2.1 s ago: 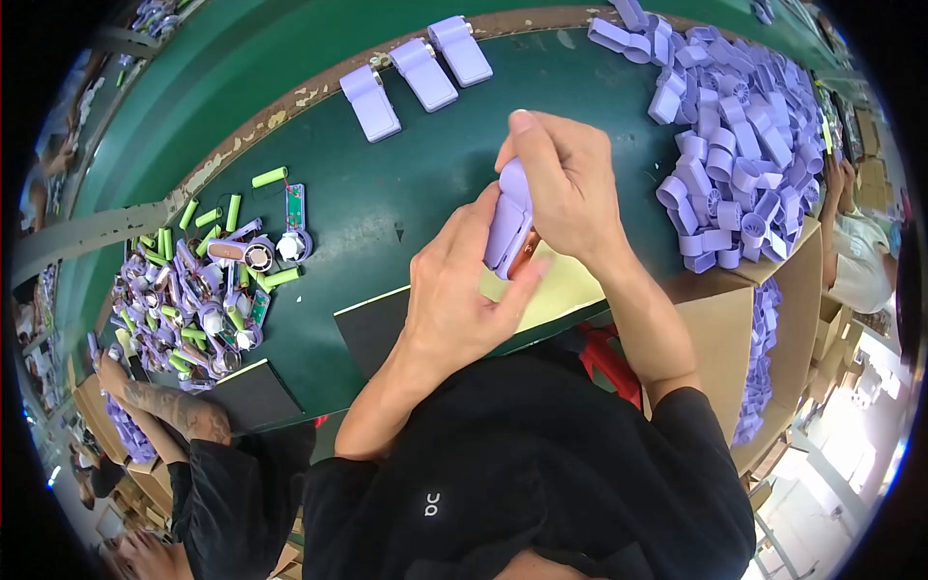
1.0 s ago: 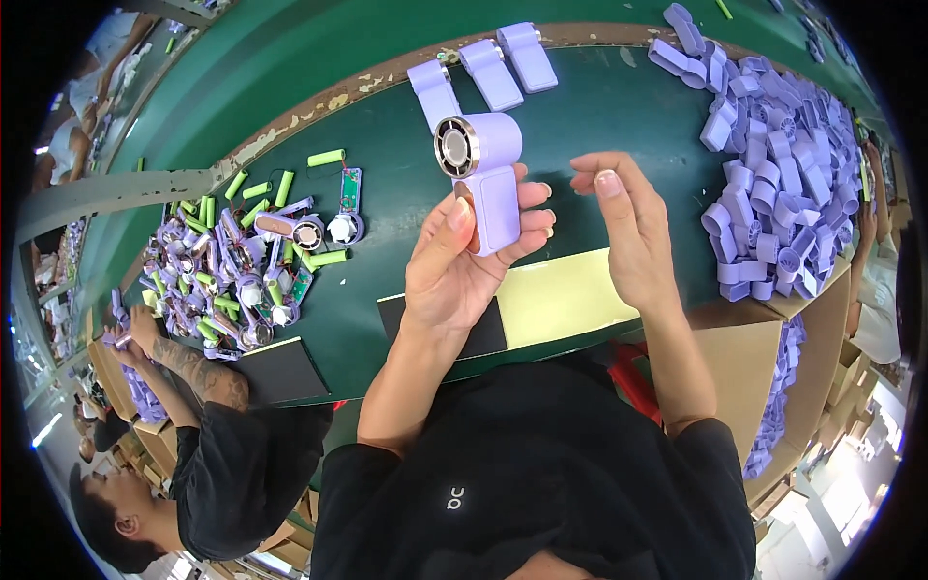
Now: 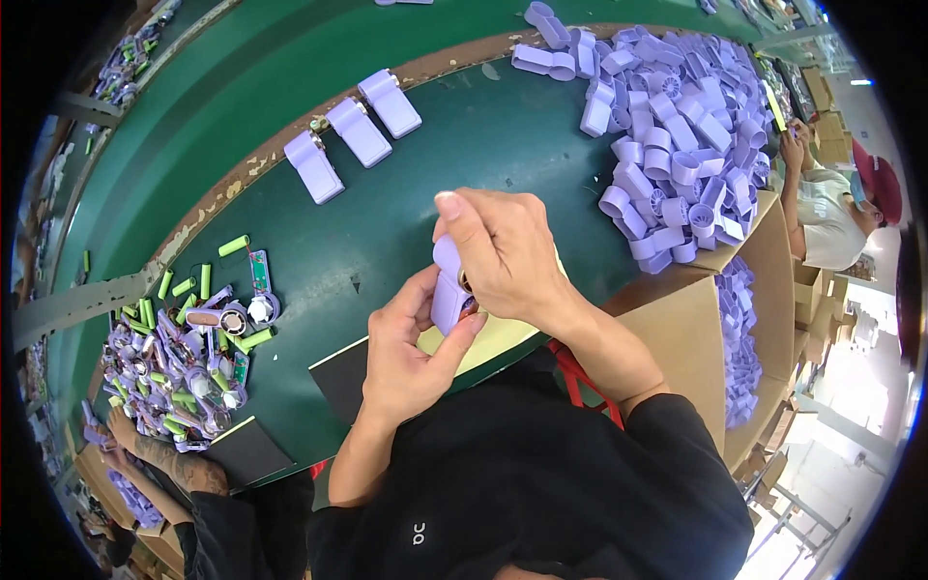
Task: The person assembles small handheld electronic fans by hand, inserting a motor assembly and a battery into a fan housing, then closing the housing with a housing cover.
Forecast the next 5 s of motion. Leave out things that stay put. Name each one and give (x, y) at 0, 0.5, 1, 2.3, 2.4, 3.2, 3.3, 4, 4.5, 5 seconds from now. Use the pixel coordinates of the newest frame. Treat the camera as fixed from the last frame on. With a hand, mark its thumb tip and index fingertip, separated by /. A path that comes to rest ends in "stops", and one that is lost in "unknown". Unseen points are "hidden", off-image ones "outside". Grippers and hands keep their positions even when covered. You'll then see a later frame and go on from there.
purple handheld fan: (451, 283) (456, 278) (363, 238) hidden hidden (170, 103) (175, 91) (190, 69) (213, 41) (213, 41)
purple handheld fan: (313, 167) (313, 167) (313, 167) (320, 167) (325, 168) (229, 34) stops
purple handheld fan: (390, 103) (390, 103) (390, 103) (390, 103) (390, 104) outside outside outside outside outside
fan motor assembly with purple cover: (261, 289) (261, 289) (261, 289) (261, 289) (261, 289) (261, 289) (261, 289) (263, 303) (383, 276) (506, 264)
green battery: (233, 245) (233, 245) (233, 245) (233, 245) (233, 245) (233, 245) (233, 245) (233, 245) (473, 232) (481, 253)
left hand: (478, 316)/(460, 268) (471, 321)/(455, 268) (382, 264)/(379, 219) (326, 184)/(292, 119) (334, 188)/(302, 121) (179, 110)/(160, 82) (185, 102)/(169, 71) (231, 74)/(215, 10) (472, 87)/(489, 39) (525, 90)/(532, 74)
right hand: (439, 199)/(458, 243) (482, 179)/(446, 236) (537, 177)/(492, 224) (414, 132)/(379, 77) (418, 120)/(382, 67) outside outside (287, 293)/(271, 287) (405, 283)/(374, 262) (518, 262)/(509, 234)

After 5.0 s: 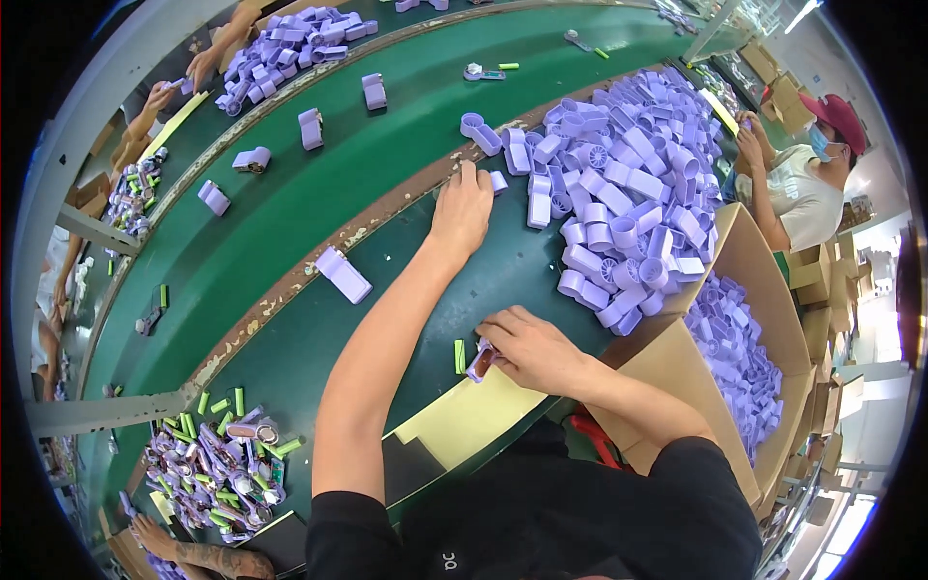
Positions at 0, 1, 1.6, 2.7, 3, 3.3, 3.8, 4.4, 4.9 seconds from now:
purple fan housing: (492, 183) (346, 355) (359, 350) (379, 346) (381, 346) (384, 345) (374, 345) (380, 350) (393, 358)
fan motor assembly with purple cover: (483, 361) (445, 333) (451, 333) (408, 350) (402, 353) (390, 360) (404, 354) stops
green battery: (460, 357) (408, 353) (408, 349) (379, 363) (381, 364) (383, 364) (372, 361) (373, 364) (386, 382)
left hand: (476, 199)/(478, 182) (328, 359)/(352, 336) (347, 357)/(361, 332) (386, 367)/(367, 320) (392, 369)/(368, 322) (394, 369)/(362, 324) (379, 362)/(359, 326) (379, 362)/(374, 328) (379, 390)/(391, 330)
right hand: (496, 356)/(483, 334) (477, 340)/(457, 300) (489, 329)/(464, 293) (435, 350)/(433, 350) (425, 356)/(423, 349) (415, 368)/(413, 357) (425, 365)/(437, 362) (429, 366)/(437, 353) (421, 368)/(403, 328)

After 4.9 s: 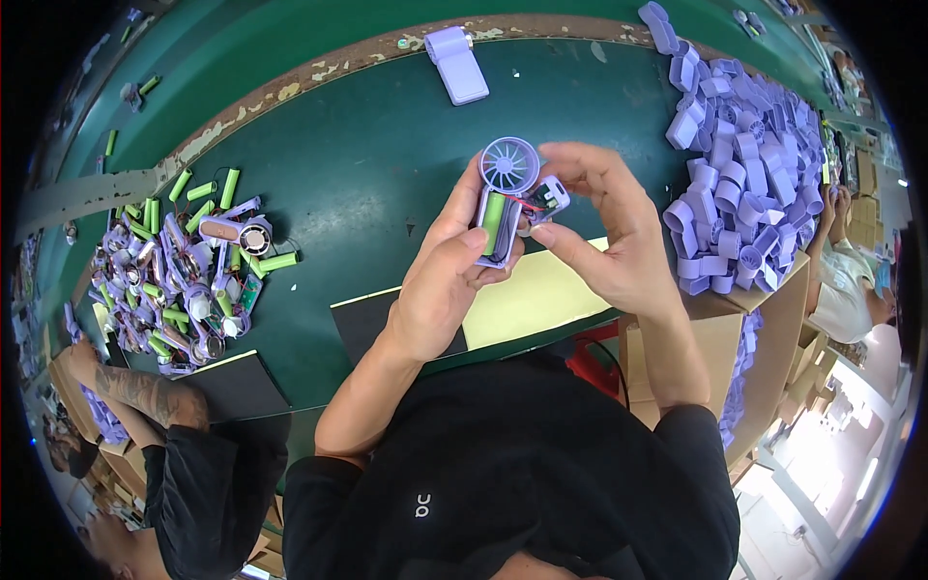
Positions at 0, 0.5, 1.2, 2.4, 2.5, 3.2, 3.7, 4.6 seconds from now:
purple fan housing: (503, 193) (512, 198) (502, 202) (418, 179) (422, 184) (445, 195) (493, 215) (476, 200)
fan motor assembly with purple cover: (547, 200) (558, 197) hidden (453, 161) (457, 166) (483, 177) (522, 227) hidden
green battery: (493, 222) (501, 226) (492, 227) (418, 203) (421, 207) (443, 223) (482, 247) (478, 222)
black foam strip: hidden hidden hidden (458, 306) (458, 306) (524, 140) (522, 267) (494, 246)
left hand: (482, 229)/(500, 156) (506, 266)/(495, 156) (481, 262)/(472, 155) (431, 232)/(381, 144) (436, 237)/(386, 147) (454, 259)/(405, 157) (479, 289)/(454, 163) (478, 279)/(444, 152)
right hand: (538, 223)/(541, 162) (541, 196)/(545, 168) (535, 203)/(535, 187) (465, 324)/(462, 289) (464, 322)/(459, 290) (515, 276)/(530, 173) (542, 270)/(546, 244) (538, 236)/(534, 239)

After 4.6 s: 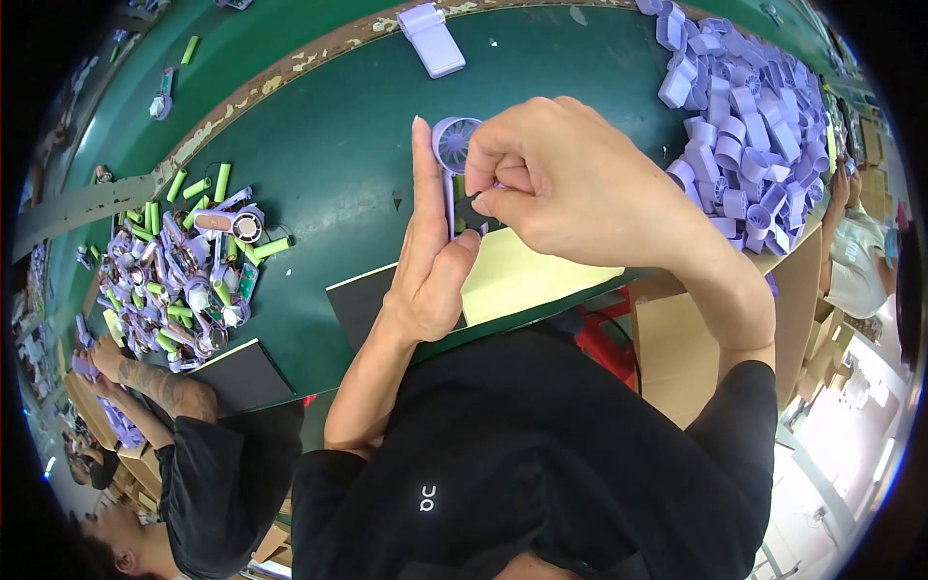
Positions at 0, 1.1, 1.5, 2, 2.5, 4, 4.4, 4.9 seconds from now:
purple fan housing: (455, 167) (457, 155) (481, 171) (489, 185) (471, 176) (478, 183) (485, 183) (519, 219)
fan motor assembly with purple cover: hidden hidden (518, 162) (532, 192) (512, 199) (515, 191) (515, 190) (536, 235)
left hand: (463, 247)/(421, 124) (469, 203)/(420, 129) (481, 223)/(440, 131) (490, 207)/(482, 148) (465, 202)/(458, 147) (490, 214)/(459, 123) (503, 221)/(472, 134) (535, 251)/(520, 189)
right hand: (517, 195)/(515, 199) (471, 190)/(473, 189) (541, 132)/(597, 61) (532, 169)/(536, 146) (522, 159)/(501, 171) (515, 188)/(516, 131) (513, 184)/(512, 136) (517, 123)/(547, 164)

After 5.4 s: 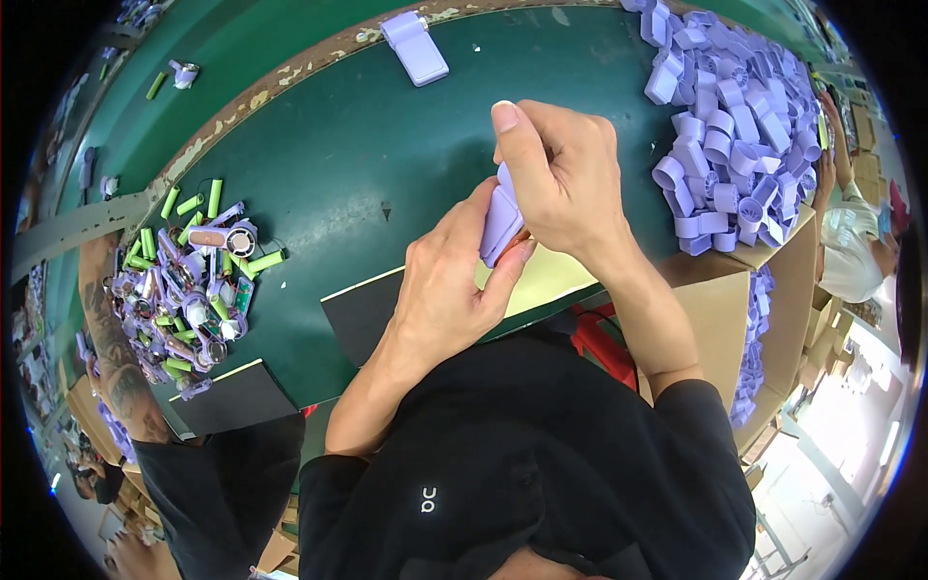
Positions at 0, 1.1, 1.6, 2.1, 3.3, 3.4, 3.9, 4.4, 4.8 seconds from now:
purple fan housing: (502, 217) (504, 217) (458, 191) (423, 167) outside (197, 4) outside stops
fan motor assembly with purple cover: (515, 241) hidden (435, 185) (416, 179) outside (220, 2) hidden hidden hidden
fan motor assembly with purple cover: hidden hidden hidden hidden outside outside outside outside (599, 119)
green battery: hidden hidden hidden hidden outside outside outside outside (527, 116)
fan motor assembly with purple cover: outside outside outside outside outside outside outside (274, 24) (269, 183)
green battery: hidden hidden hidden hidden hidden (250, 3) (271, 2) (299, 2) (253, 125)
left hand: (522, 243)/(496, 182) (520, 250)/(505, 184) (439, 222)/(493, 170) (439, 217)/(453, 150) (270, 24)/(267, 30) (230, 14)/(212, 29) outside (280, 21)/outside (257, 200)/(251, 149)
right hand: (491, 116)/(526, 168) (498, 134)/(523, 163) (561, 93)/(519, 115) (524, 150)/(508, 172) (500, 185)/(503, 182) (493, 194)/(499, 189) (500, 5)/outside outside (561, 178)/(543, 153)

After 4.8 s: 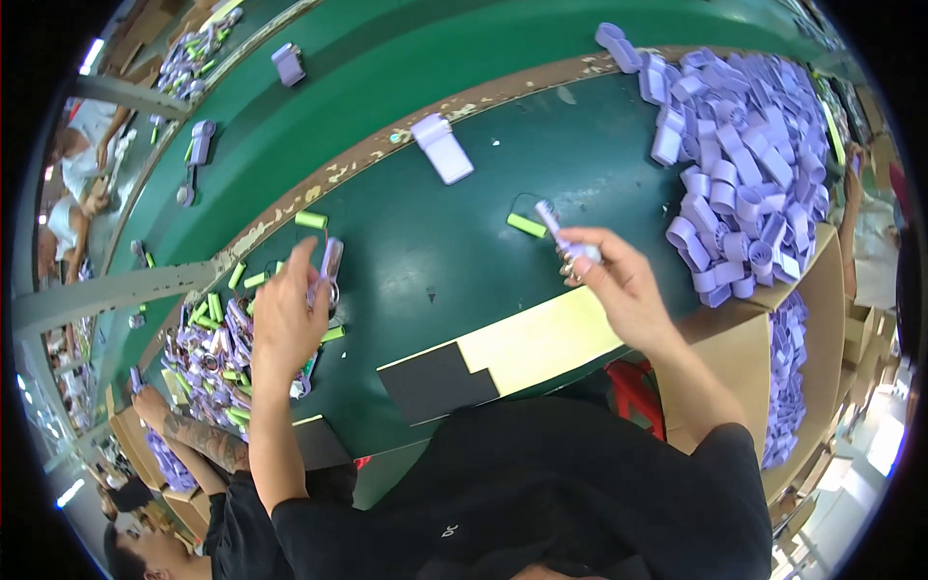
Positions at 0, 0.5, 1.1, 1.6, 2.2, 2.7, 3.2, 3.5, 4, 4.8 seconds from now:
fan motor assembly with purple cover: (566, 241) (604, 291) (603, 282) (608, 252) (556, 277) (490, 288) (472, 293) (430, 305) (441, 312) (457, 298)
green battery: (526, 226) (547, 238) (543, 251) (555, 248) (527, 307) (486, 334) (501, 305) (495, 304) (479, 293) (475, 296)
fan motor assembly with purple cover: (329, 273) (335, 281) (341, 291) stops
purple fan housing: (618, 48) (618, 48) (596, 51) (447, 235) (479, 261) (532, 280) (531, 279) (522, 273) (502, 262) (502, 267)
left hand: (319, 285)/(311, 242) (592, 70)/(552, 51) (591, 80)/(576, 69) (468, 254)/(463, 234) (451, 257)/(496, 258) (491, 274)/(548, 269) (524, 303)/(546, 262) (526, 306)/(534, 245) (508, 299)/(464, 222) (501, 292)/(471, 224)
right hand: (574, 260)/(557, 238) (568, 316)/(576, 297) (587, 317)/(601, 284) (605, 283)/(619, 261) (633, 259)/(614, 246) (600, 239)/(570, 227) (594, 235)/(561, 220) (571, 226)/(534, 208) (587, 236)/(550, 223) (582, 238)/(547, 218)

